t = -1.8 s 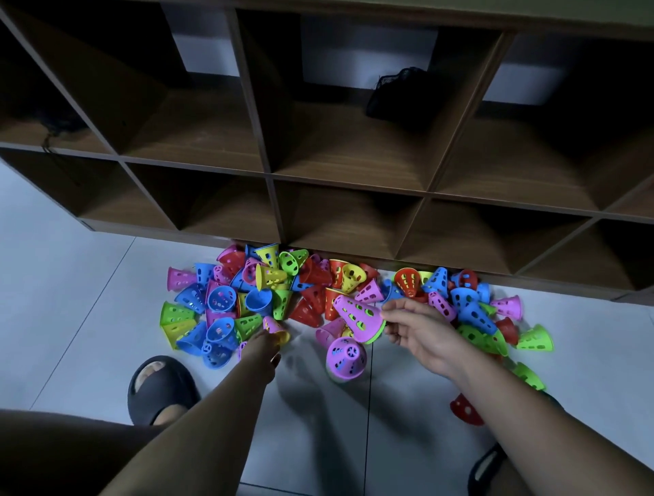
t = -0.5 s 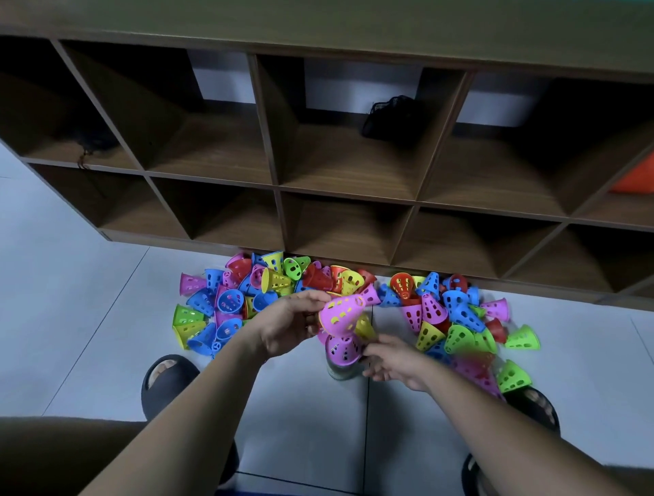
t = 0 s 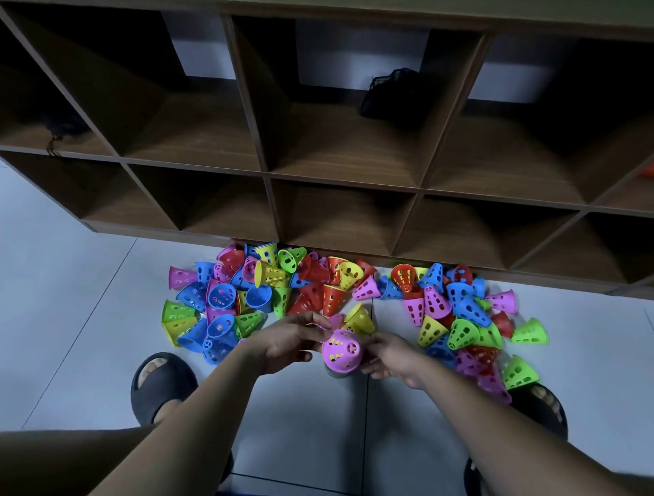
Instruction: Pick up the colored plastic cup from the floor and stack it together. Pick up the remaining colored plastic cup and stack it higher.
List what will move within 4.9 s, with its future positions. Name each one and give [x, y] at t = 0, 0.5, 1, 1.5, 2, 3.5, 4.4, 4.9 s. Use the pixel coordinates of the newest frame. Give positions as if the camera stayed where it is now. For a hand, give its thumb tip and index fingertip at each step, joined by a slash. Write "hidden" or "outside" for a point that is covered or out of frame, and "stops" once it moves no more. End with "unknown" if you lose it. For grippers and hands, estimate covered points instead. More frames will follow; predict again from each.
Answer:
tall stack of multicolored cups: [341, 368] [341, 368] [341, 368] [341, 368] [341, 368] [324, 339] [354, 315] [354, 315]
yellow perforated cup: [359, 319] [355, 310] [358, 320] [371, 295] [370, 291] [323, 319] [361, 292] [361, 292]
pink perforated cup: [332, 322] [332, 322] [333, 322] [328, 301] [337, 314] hidden hidden hidden
yellow perforated cup: hidden [350, 331] [350, 331] [350, 331] hidden [350, 327] [365, 351] [360, 358]
left hand: [330, 338]/[331, 330] [322, 330]/[324, 329] [327, 328]/[332, 321] [309, 300]/[316, 298] [322, 299]/[334, 300] [313, 324]/[321, 326] [338, 317]/[343, 319] [276, 340]/[274, 331]
right hand: [366, 345]/[359, 348] [368, 316]/[360, 311] [369, 326]/[357, 314] [384, 283]/[381, 290] [375, 297]/[380, 296] [350, 338]/[343, 335] [373, 369]/[368, 353] [458, 375]/[461, 370]

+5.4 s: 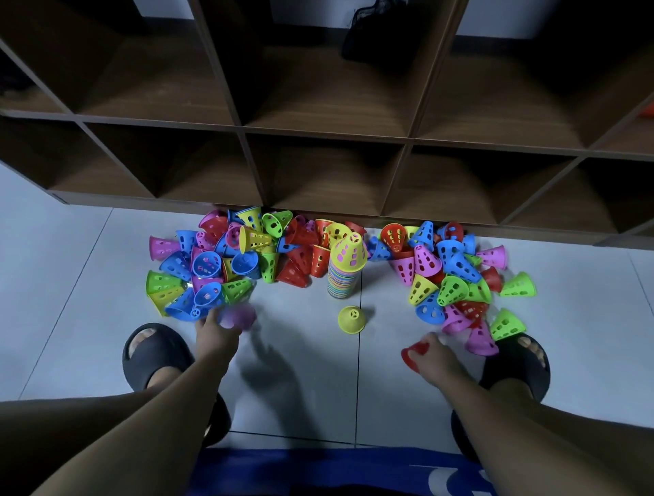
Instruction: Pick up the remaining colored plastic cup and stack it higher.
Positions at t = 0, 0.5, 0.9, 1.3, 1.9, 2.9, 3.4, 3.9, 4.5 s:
red perforated cup: [415, 355] [379, 333] [363, 308] [346, 313] hidden hidden hidden hidden hidden
pink perforated cup: [237, 317] [273, 333] [300, 326] [310, 317] [351, 317] [348, 318] hidden hidden hidden
blue perforated cup: hidden hidden hidden [326, 338] hidden [325, 342] [346, 315] [342, 314] hidden
green perforated cup: [452, 290] [452, 290] [452, 290] [452, 290] [452, 290] [447, 289] [414, 301] [365, 317] [345, 319]
blue perforated cup: [430, 310] [430, 310] [430, 310] [430, 310] [430, 310] [430, 310] [430, 310] [415, 314] [401, 317]
left hand: [241, 325]/[225, 307] [278, 340]/[277, 326] [291, 324]/[291, 312] [304, 309]/[298, 306] [349, 317]/[343, 303] [317, 343]/[321, 328] [342, 319]/[338, 305] [347, 324]/[338, 307] [254, 309]/[246, 299]
right hand: [407, 353]/[418, 348] [366, 341]/[371, 326] [352, 327]/[351, 301] [351, 323]/[352, 295] [403, 327]/[402, 317] [444, 300]/[454, 288] [430, 300]/[431, 298] [384, 314]/[383, 311] [406, 324]/[402, 327]

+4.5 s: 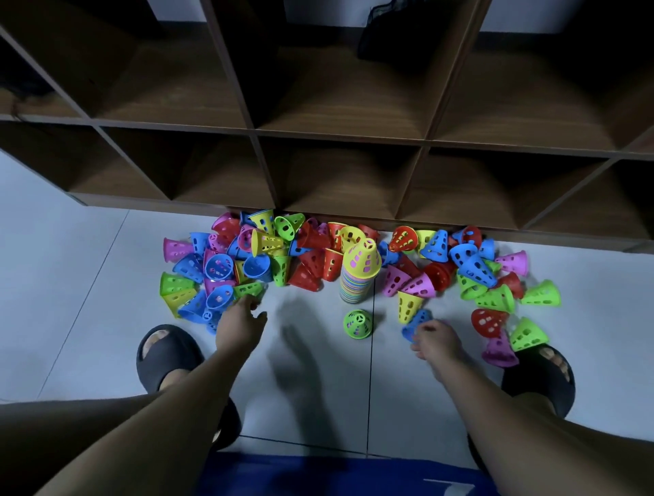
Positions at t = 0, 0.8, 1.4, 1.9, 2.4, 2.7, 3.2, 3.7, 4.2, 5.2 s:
blue perforated cup: [220, 299] [257, 322] [350, 305] [356, 320] hidden hidden hidden hidden hidden hidden
blue perforated cup: [416, 325] [422, 323] [393, 328] [378, 314] [358, 323] [358, 323] [358, 323] [358, 323] hidden hidden
blue perforated cup: [213, 319] [213, 319] [213, 319] [213, 319] [213, 319] [213, 319] [223, 336] [284, 339] [337, 315] [357, 323]
pink perforated cup: [473, 329] [473, 329] [473, 329] [473, 329] [473, 329] [473, 329] [451, 321] [389, 327] [368, 321] hidden
left hand: [265, 314]/[257, 303] [251, 332]/[258, 323] [328, 310]/[333, 302] [340, 320]/[345, 315] [315, 330]/[316, 326] [256, 326]/[255, 321] [224, 343]/[220, 331] [280, 336]/[281, 324] [328, 310]/[328, 301] [296, 308]/[289, 296]
right hand: [421, 332]/[416, 335] [424, 333]/[420, 327] [404, 346]/[402, 337] [394, 325]/[390, 315] [416, 329]/[410, 325] [476, 337]/[471, 333] [460, 336]/[456, 331] [403, 333]/[399, 325] [380, 325]/[379, 319] unknown

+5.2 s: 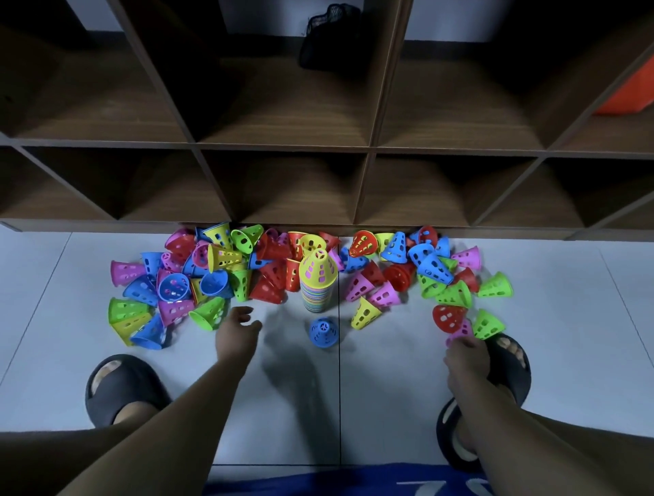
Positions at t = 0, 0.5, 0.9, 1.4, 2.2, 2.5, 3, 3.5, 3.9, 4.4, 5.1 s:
green perforated cup: [208, 314] [210, 312] [236, 325] [270, 356] [321, 328] [327, 317] [338, 313] stops
pink perforated cup: [460, 333] [458, 326] [398, 344] [337, 341] [321, 328] [321, 328] [321, 328] [321, 328] [321, 328] [321, 328] hidden
yellow perforated cup: [365, 313] [365, 313] [365, 313] [365, 313] [365, 313] [358, 316] [363, 312] [367, 315] [364, 323] [353, 340] [324, 330]
blue perforated cup: [215, 284] [215, 284] [215, 284] [215, 284] [215, 284] [215, 284] [215, 284] [214, 279] [217, 295] [258, 328] [278, 328]
left hand: [258, 324]/[251, 311] [231, 323]/[217, 312] [226, 334]/[227, 328] [252, 353]/[256, 338] [302, 332]/[306, 319] [309, 324]/[314, 313] [298, 324]/[299, 317] [239, 296]/[237, 289] [243, 312]/[239, 299] [242, 324]/[244, 319] [260, 325]/[267, 319]

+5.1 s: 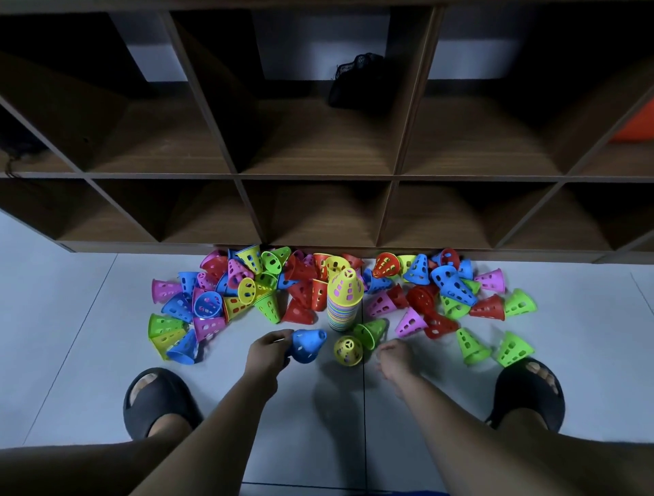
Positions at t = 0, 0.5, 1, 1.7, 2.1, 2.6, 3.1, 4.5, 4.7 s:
green perforated cup: [370, 333] [379, 333] [377, 329] [356, 340] [349, 340] [346, 344] hidden hidden hidden
blue perforated cup: [307, 345] [348, 341] [341, 344] [341, 344] [341, 344] hidden hidden hidden hidden
red perforated cup: [298, 313] [298, 313] [298, 313] [298, 313] [304, 313] [318, 330] [351, 343] hidden hidden
pink perforated cup: [410, 322] [410, 322] [410, 322] [410, 322] [410, 322] [410, 320] [390, 339] [355, 351] [355, 351]
red perforated cup: [398, 297] [398, 297] [398, 297] [398, 297] [398, 297] [398, 297] [398, 297] [388, 351] [385, 353]
left hand: [288, 342]/[295, 336] [327, 345]/[333, 340] [330, 352]/[329, 347] [296, 324]/[294, 317] [305, 331]/[308, 321] [294, 327]/[303, 326] [328, 339]/[340, 336] [315, 342]/[316, 340] [290, 322]/[291, 318]
right hand: [382, 357]/[377, 355] [378, 347]/[377, 333] [389, 341]/[387, 335] [371, 346]/[368, 341] [365, 342]/[364, 341] [418, 324]/[416, 319] [405, 342]/[402, 340] [401, 349]/[404, 349] [391, 344]/[398, 345]

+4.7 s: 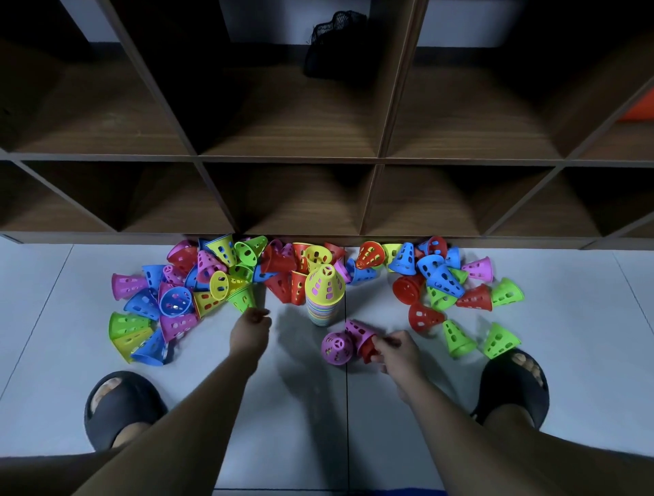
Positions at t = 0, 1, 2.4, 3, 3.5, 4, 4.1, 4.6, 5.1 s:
pink perforated cup: [359, 332] [365, 346] [335, 359] [335, 359] hidden hidden hidden hidden hidden
green perforated cup: [242, 299] [262, 331] [324, 358] [316, 329] [336, 353] [336, 353] [336, 353] hidden hidden
green perforated cup: hidden hidden hidden [284, 359] [294, 355] [358, 338] [365, 340] [339, 361] hidden
yellow perforated cup: hidden hidden hidden [274, 379] [280, 370] [318, 347] [307, 345] [331, 341] [336, 347]
left hand: [268, 319]/[269, 314] [247, 331]/[253, 323] [308, 362]/[307, 361] [260, 366]/[264, 373] [276, 358]/[280, 359] [303, 344]/[307, 351] [291, 343]/[297, 354] [317, 349]/[324, 359] [315, 360]/[320, 367]
right hand: [375, 341]/[382, 341] [375, 348]/[378, 346] [334, 353]/[336, 352] [310, 327]/[325, 307] [331, 331]/[342, 341] [358, 329]/[368, 330] [362, 329]/[377, 326] [385, 338]/[385, 341] [459, 344]/[455, 330]

